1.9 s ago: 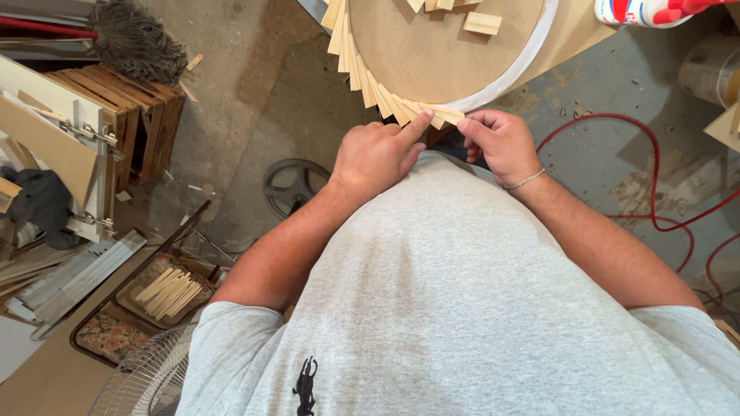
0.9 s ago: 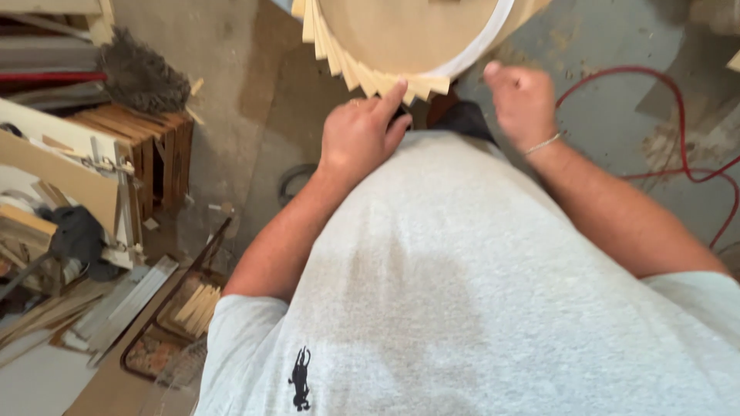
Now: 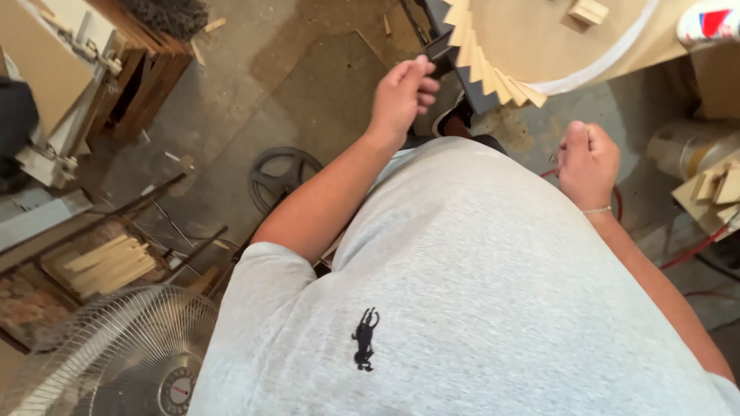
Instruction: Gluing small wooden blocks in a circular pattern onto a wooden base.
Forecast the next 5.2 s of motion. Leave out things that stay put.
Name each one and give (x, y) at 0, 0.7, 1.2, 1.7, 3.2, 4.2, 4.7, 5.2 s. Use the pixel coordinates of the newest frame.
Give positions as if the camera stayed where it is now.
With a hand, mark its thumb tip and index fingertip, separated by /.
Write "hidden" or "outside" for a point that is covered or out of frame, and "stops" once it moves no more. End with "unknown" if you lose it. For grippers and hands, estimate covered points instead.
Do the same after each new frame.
round wooden base with a ring of glued wedges: (550, 18) (546, 22) outside outside outside stops
small pale wooden wedge: hidden hidden hidden outside (529, 51) (563, 113) (550, 123) (547, 101)
left hand: (422, 60)/(434, 70) (436, 44)/(465, 70) (459, 61)/(468, 79) (467, 53)/(468, 53) (471, 69)/(476, 64) (562, 112)/(571, 95) (562, 107)/(570, 106) (546, 54)/(557, 38)
right hand: (576, 124)/(568, 156) (558, 141)/(555, 161) (554, 129)/(554, 131) (569, 101)/(567, 114) (528, 55)/(557, 5) (579, 119)/(573, 115) (560, 131)/(549, 133) (569, 107)/(559, 112)

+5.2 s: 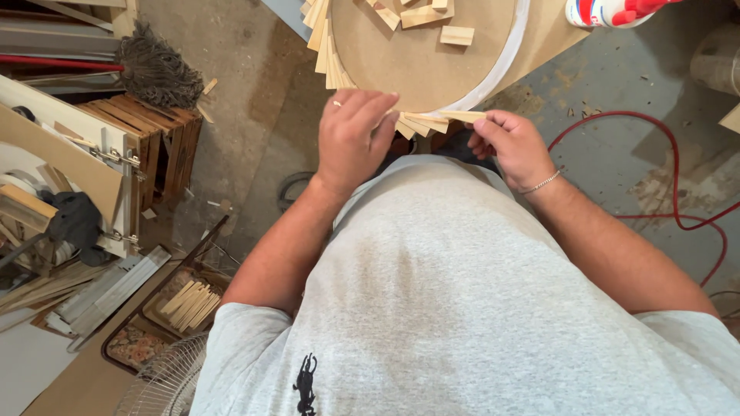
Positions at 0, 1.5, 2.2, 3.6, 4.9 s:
left hand: (397, 111)/(398, 97) (422, 112)/(415, 102) (424, 95)/(419, 97) (418, 103)/(416, 97) (427, 112)/(417, 97)
right hand: (477, 122)/(472, 127) (462, 123)/(464, 134) (483, 101)/(493, 99) (443, 110)/(458, 99) (440, 110)/(452, 94)

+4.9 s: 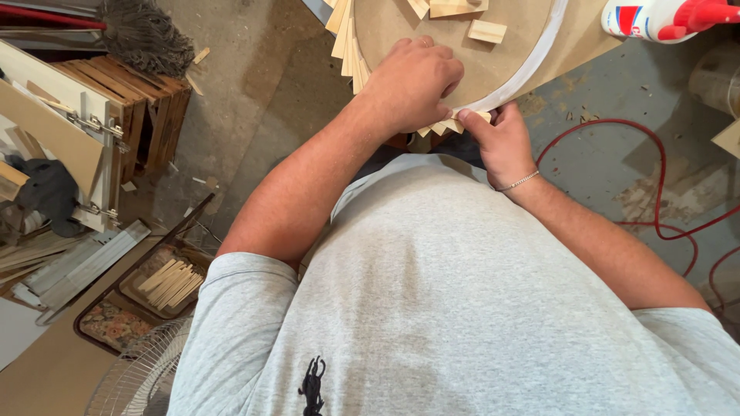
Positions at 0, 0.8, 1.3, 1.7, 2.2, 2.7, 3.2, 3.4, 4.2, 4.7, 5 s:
small pale wooden wedge: (472, 116) (469, 115) (469, 117) (469, 117) (469, 116) (468, 117) (468, 117) (468, 117) (466, 120) (436, 119) (436, 118)
left hand: (447, 111)/(439, 95) (448, 103)/(440, 90) (425, 114)/(420, 112) (426, 113)/(420, 117) (412, 103)/(406, 112) (422, 150)/(430, 121) (418, 148)/(430, 120) (416, 147)/(429, 120) (396, 148)/(392, 149) (405, 121)/(410, 110) (406, 119)/(409, 110)
right hand: (461, 111)/(474, 95) (472, 113)/(472, 98) (454, 128)/(453, 130) (455, 129)/(447, 130) (459, 128)/(453, 125) (455, 125)/(456, 127) (453, 123)/(455, 128) (454, 123)/(456, 127) (462, 162)/(467, 162) (422, 126)/(413, 126) (423, 125)/(413, 125)

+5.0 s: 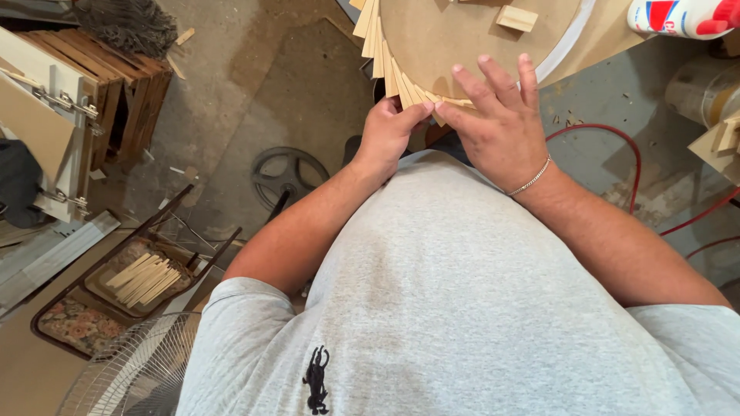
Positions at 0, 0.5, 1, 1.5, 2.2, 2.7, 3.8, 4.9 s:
round wooden base with a ring of glued wedges: (480, 17) (480, 17) (480, 17) (480, 17) (480, 17) (480, 17) (475, 6) outside
small pale wooden wedge: (465, 103) (465, 101) (475, 104) (485, 107) (484, 108) (484, 109) (481, 107) (439, 109)
left hand: (430, 104)/(432, 95) (428, 104)/(432, 96) (429, 103)/(432, 95) (441, 102)/(435, 98) (443, 102)/(437, 89) (443, 102)/(438, 95) (341, 72)/(377, 61) outside
right hand: (452, 109)/(441, 110) (450, 105)/(437, 106) (455, 120)/(431, 108) (498, 118)/(491, 123) (484, 117)/(474, 114) (482, 117)/(474, 112) (565, 58)/(602, 14) (546, 100)/(570, 77)

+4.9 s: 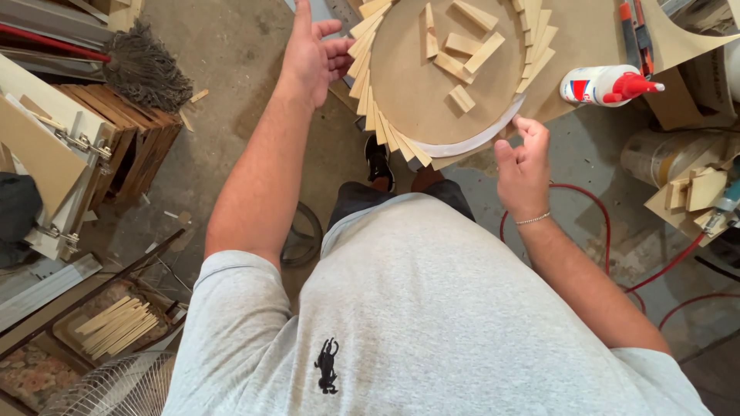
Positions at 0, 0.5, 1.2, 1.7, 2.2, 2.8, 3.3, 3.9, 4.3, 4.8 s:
round wooden base with a ring of glued wedges: (447, 67) (444, 83) stops
small pale wooden wedge: (483, 52) (486, 51) (468, 56) (456, 59) (447, 144) (428, 190) (435, 177) (426, 187) (431, 198) (440, 155)
left hand: (302, 1)/(344, 24) (317, 96)/(345, 110) (304, 122)/(321, 131) (293, 124)/(310, 133) (329, 150)/(329, 149) (417, 176)/(425, 174) (411, 165)/(413, 170) (414, 176)/(418, 180) (430, 193)/(431, 191) (390, 147)/(392, 159)
right hand: (500, 142)/(518, 126) (464, 111)/(482, 87) (438, 74)/(446, 60) (468, 79)/(460, 56) (462, 134)/(478, 112) (438, 196)/(449, 172) (448, 188)/(445, 187) (435, 193)/(434, 184) (437, 199)/(431, 203) (451, 165)/(451, 169)

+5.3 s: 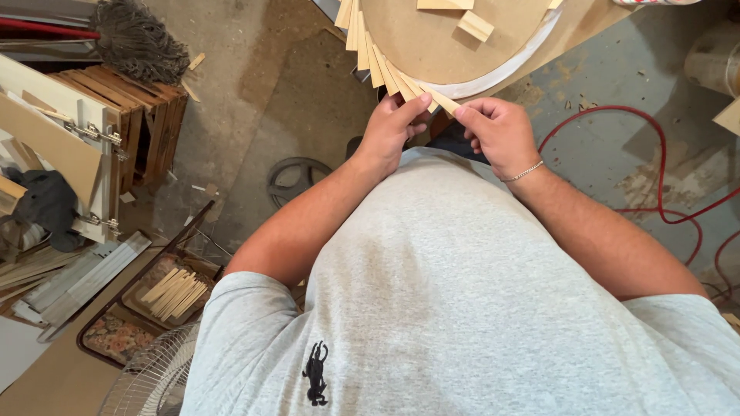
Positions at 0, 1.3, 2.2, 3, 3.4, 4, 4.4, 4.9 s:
right hand: (459, 109)/(458, 113) (446, 116)/(456, 99) (446, 115)/(455, 102) (445, 114)/(453, 102) (444, 116)/(466, 88) (439, 104)/(439, 104) stops

